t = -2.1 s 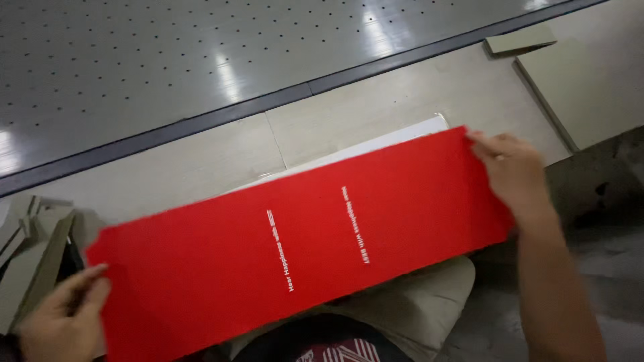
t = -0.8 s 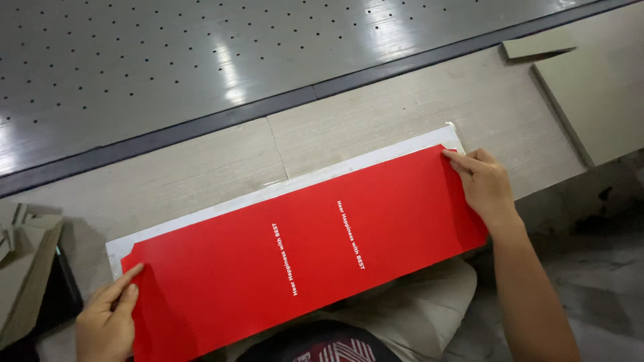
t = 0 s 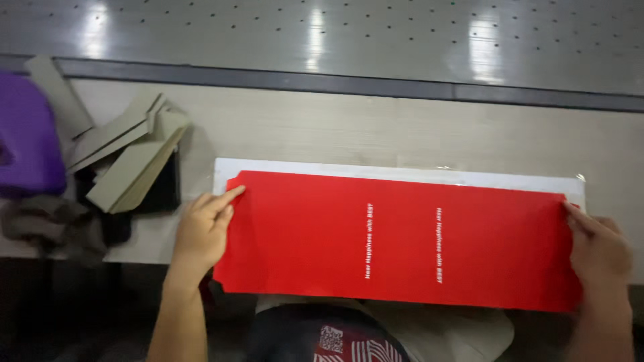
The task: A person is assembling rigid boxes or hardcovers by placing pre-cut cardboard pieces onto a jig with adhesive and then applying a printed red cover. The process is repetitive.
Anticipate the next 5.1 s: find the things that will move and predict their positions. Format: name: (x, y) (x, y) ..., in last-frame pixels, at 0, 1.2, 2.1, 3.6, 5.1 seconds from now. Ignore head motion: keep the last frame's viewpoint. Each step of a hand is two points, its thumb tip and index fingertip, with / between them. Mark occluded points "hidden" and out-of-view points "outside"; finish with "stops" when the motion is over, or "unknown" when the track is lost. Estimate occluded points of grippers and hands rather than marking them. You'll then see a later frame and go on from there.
left hand: (228, 207)/(242, 186) (229, 207)/(245, 187) (231, 208)/(246, 187) (236, 216)/(244, 175) (235, 242)/(199, 210)
right hand: (575, 220)/(570, 203) (580, 216)/(569, 202) (579, 212)/(565, 202) (590, 207)/(620, 188) (542, 244)/(585, 232)

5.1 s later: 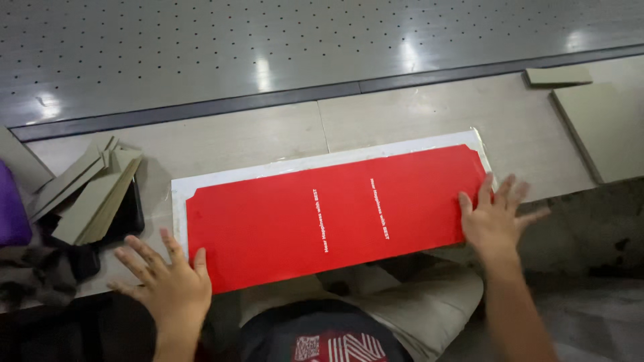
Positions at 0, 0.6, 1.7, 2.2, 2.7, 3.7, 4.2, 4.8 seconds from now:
red printed cover sheet with white back: (342, 216) (340, 217) (211, 20) stops
large grey cardboard panel: (606, 131) (606, 131) (606, 131) (579, 121) (538, 142) (427, 200) stops
left hand: (201, 253)/(163, 232) (186, 270)/(146, 247) (155, 56)/outside (186, 203)/(171, 176) (149, 213)/(138, 199) (394, 247)/(397, 222) (393, 240)/(396, 215) (378, 220)/(394, 210)
right hand: (462, 192)/(492, 175) (460, 213)/(487, 179) (398, 3)/outside (561, 146)/(586, 138) unknown

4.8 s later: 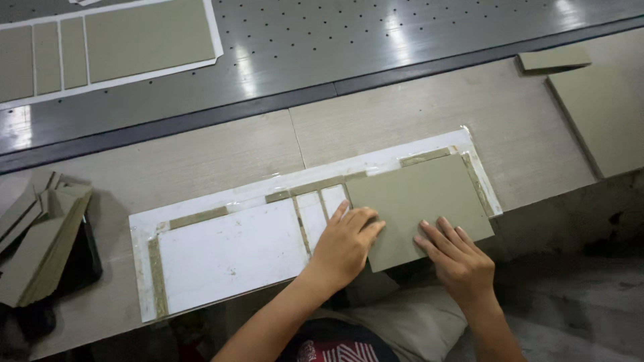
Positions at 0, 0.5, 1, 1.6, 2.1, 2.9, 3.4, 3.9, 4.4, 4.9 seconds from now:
large grey cardboard panel: (604, 119) (604, 119) (604, 119) (625, 96) (288, 273) (232, 265) stops
narrow grey cardboard strip: hidden hidden hidden hidden hidden hidden hidden (6, 238) outside (321, 267)
left hand: (365, 234)/(381, 222) (373, 236)/(377, 213) (376, 238)/(377, 211) (359, 223)/(374, 215) (210, 321)/(206, 322) (243, 314)/(234, 279) (245, 326)/(228, 272) (54, 232)/(38, 213) (3, 225)/(8, 215) (336, 304)/(342, 300)
right hand: (436, 242)/(416, 240) (436, 241)/(416, 240) (573, 142)/(599, 118) (643, 132)/(643, 112) (343, 286)/(321, 276) (258, 301)/(242, 291) (261, 296)/(242, 289) (300, 296)/(291, 249) (336, 290)/(329, 262) (359, 303)/(362, 294)

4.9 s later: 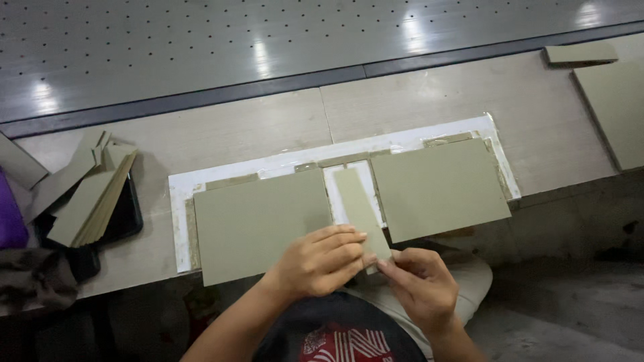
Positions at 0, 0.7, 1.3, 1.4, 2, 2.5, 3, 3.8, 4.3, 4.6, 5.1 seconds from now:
narrow grey cardboard strip: (360, 213) (365, 207) (366, 203) (367, 203) stops
narrow grey cardboard strip: (582, 52) (582, 52) (582, 52) (582, 52) (583, 53) (593, 31) (361, 210) (344, 204) stops
left hand: (365, 258)/(370, 256) (370, 228)/(374, 201) (369, 219)/(370, 194) (369, 209)/(369, 194) (362, 209)/(372, 193) (323, 230)/(331, 216) (336, 227)/(342, 211) (347, 220)/(348, 195) stops
right hand: (381, 267)/(386, 258) (384, 249)/(377, 245) (379, 250)/(378, 238) (382, 252)/(384, 231) (545, 63)/(557, 51) (588, 32)/(588, 32) (371, 264)/(370, 254) (355, 259)/(344, 249) stops

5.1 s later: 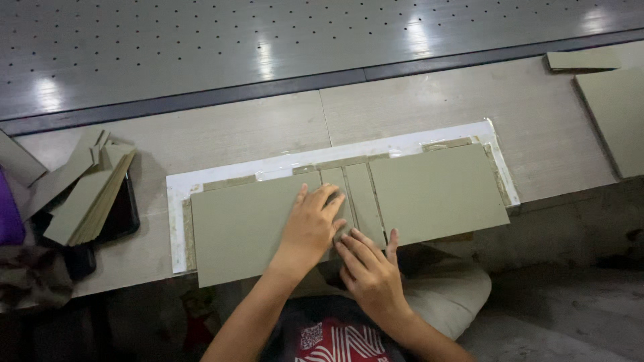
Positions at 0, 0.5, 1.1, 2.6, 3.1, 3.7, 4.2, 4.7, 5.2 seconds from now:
left hand: (341, 223)/(342, 196) (343, 223)/(343, 197) (343, 222)/(342, 194) (357, 214)/(354, 191) (358, 212)/(354, 191) (334, 206)/(344, 181) (278, 219)/(274, 208) (279, 225)/(264, 229) (275, 238)/(262, 238)
right hand: (346, 259)/(338, 247) (350, 262)/(339, 248) (348, 260)/(338, 247) (368, 239)/(357, 223) (390, 224)/(385, 217) (388, 243)/(379, 236) (481, 155)/(481, 140) (510, 19)/(512, 17) (509, 7)/(509, 4)

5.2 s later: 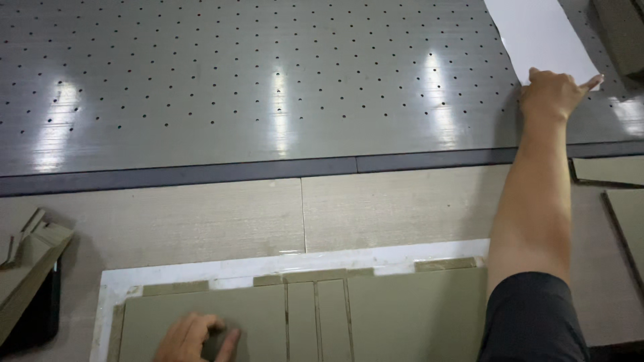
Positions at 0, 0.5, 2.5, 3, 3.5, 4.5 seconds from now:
red printed cover sheet with white back: (538, 35) (538, 28) (423, 341) (500, 287) outside outside
left hand: (239, 334)/(225, 330) (241, 337)/(226, 334) (247, 242)/(250, 242) (218, 156)/(216, 149) outside (102, 328)/(112, 312)
right hand: (531, 89)/(531, 84) (541, 89)/(566, 47) unknown

